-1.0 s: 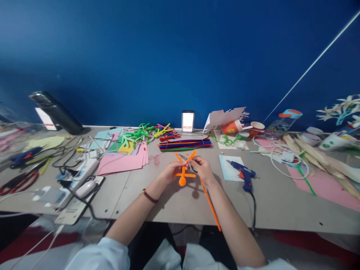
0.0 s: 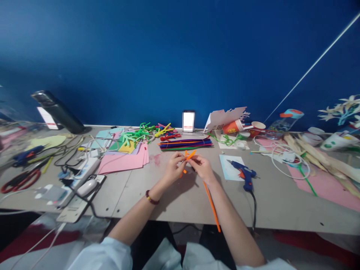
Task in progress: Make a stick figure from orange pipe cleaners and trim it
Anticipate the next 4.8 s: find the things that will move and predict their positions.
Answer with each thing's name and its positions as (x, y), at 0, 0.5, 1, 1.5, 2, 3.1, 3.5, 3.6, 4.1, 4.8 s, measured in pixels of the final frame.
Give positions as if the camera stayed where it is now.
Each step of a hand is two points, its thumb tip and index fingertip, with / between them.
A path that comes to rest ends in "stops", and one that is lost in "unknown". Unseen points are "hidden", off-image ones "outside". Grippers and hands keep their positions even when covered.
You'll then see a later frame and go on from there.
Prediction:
orange pipe cleaner stick figure: (187, 159) (182, 171) (182, 171) (187, 160) (188, 160) (188, 161) (185, 164) (184, 166) (185, 167) (188, 157)
left hand: (187, 160)/(189, 161) (188, 167)/(188, 167) (186, 168)/(186, 170) (179, 153)/(178, 149) (186, 160)/(187, 161) (190, 166)/(193, 160) (187, 159)/(187, 162) (186, 160)/(186, 163) (188, 160)/(189, 165) (186, 159)/(187, 159)
right hand: (189, 160)/(188, 160) (189, 161)/(188, 164) (188, 163)/(189, 168) (193, 156)/(194, 159) (189, 159)/(189, 161) stops

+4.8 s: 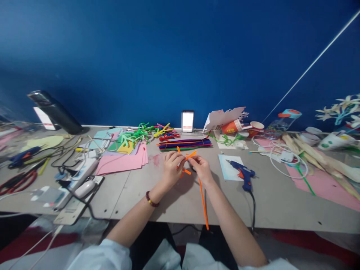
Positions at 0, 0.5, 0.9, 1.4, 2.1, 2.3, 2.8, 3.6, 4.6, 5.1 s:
orange pipe cleaner stick figure: (187, 157) (182, 172) (185, 165) (188, 163) (185, 164) (186, 169) (188, 161) (183, 169) (186, 158) (182, 170)
left hand: (185, 160)/(186, 160) (188, 167)/(187, 168) (180, 154)/(186, 158) (186, 162)/(187, 162) (188, 162)/(187, 166) (187, 165)/(188, 168) (191, 168)/(191, 159) (186, 161)/(187, 167) (184, 159)/(186, 160) (187, 165)/(187, 167)

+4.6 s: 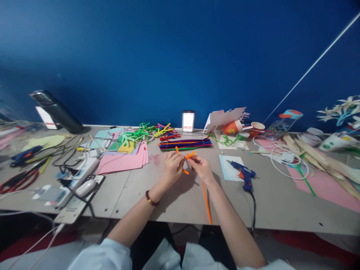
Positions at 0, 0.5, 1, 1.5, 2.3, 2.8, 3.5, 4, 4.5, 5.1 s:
orange pipe cleaner stick figure: (186, 157) (182, 170) (185, 165) (190, 161) (186, 161) (187, 164) (185, 172) (187, 164) (187, 162) (182, 169)
left hand: (184, 159)/(186, 160) (188, 165)/(188, 167) (175, 150)/(182, 152) (188, 164)/(189, 160) (185, 159)/(187, 162) (188, 161)/(188, 163) (187, 167)/(187, 171) (177, 154)/(181, 155) (185, 161)/(187, 161) (188, 162)/(187, 166)
right hand: (188, 160)/(188, 160) (189, 161)/(189, 163) (193, 156)/(194, 158) (194, 156)/(194, 159) (189, 159)/(187, 160) (191, 159)/(191, 161) (190, 161)/(188, 162) (194, 155)/(195, 158) (191, 157)/(192, 161) (190, 159)/(189, 161)

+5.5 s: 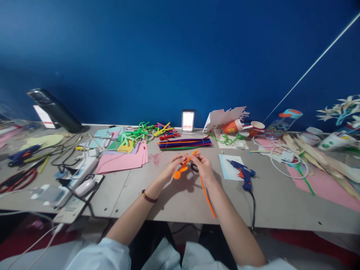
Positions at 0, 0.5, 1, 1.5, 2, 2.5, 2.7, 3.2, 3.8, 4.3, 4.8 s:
orange pipe cleaner stick figure: (184, 165) (182, 167) (179, 168) (184, 162) (188, 158) (187, 158) (186, 161) (182, 167) (187, 161) (184, 160) (183, 171)
left hand: (187, 159)/(189, 160) (188, 160)/(188, 164) (185, 162)/(184, 168) (175, 151)/(183, 153) (185, 160)/(187, 159) (183, 159)/(186, 160) (186, 160)/(186, 163) (185, 162)/(186, 164) (190, 162)/(190, 161) (187, 159)/(188, 162) (185, 162)/(186, 166)

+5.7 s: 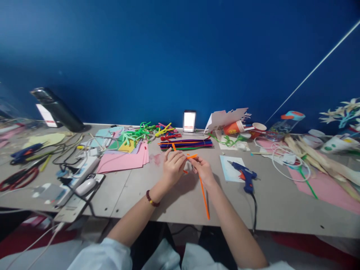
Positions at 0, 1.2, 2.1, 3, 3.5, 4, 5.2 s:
orange pipe cleaner stick figure: (187, 157) (189, 162) (188, 158) (186, 164) (187, 160) (183, 170) (188, 157)
left hand: (185, 160)/(188, 159) (188, 164)/(188, 159) (185, 160)/(189, 161) (187, 164)/(192, 162) (191, 162)/(191, 162) (187, 163)/(187, 168) (184, 160)/(188, 159)
right hand: (190, 159)/(190, 161) (199, 155)/(199, 159) unknown

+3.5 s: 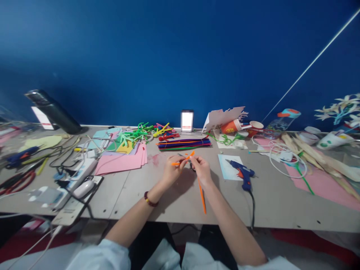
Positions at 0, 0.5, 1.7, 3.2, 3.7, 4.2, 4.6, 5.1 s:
orange pipe cleaner stick figure: (184, 160) (181, 170) (185, 157) (190, 160) (187, 158) (185, 160) (182, 173) (184, 165)
left hand: (188, 162)/(188, 162) (184, 163)/(184, 168) (181, 160)/(185, 159) (188, 165)/(190, 162) (183, 162)/(186, 159) (184, 160)/(186, 164) (186, 165)/(186, 170) (175, 156)/(180, 154)

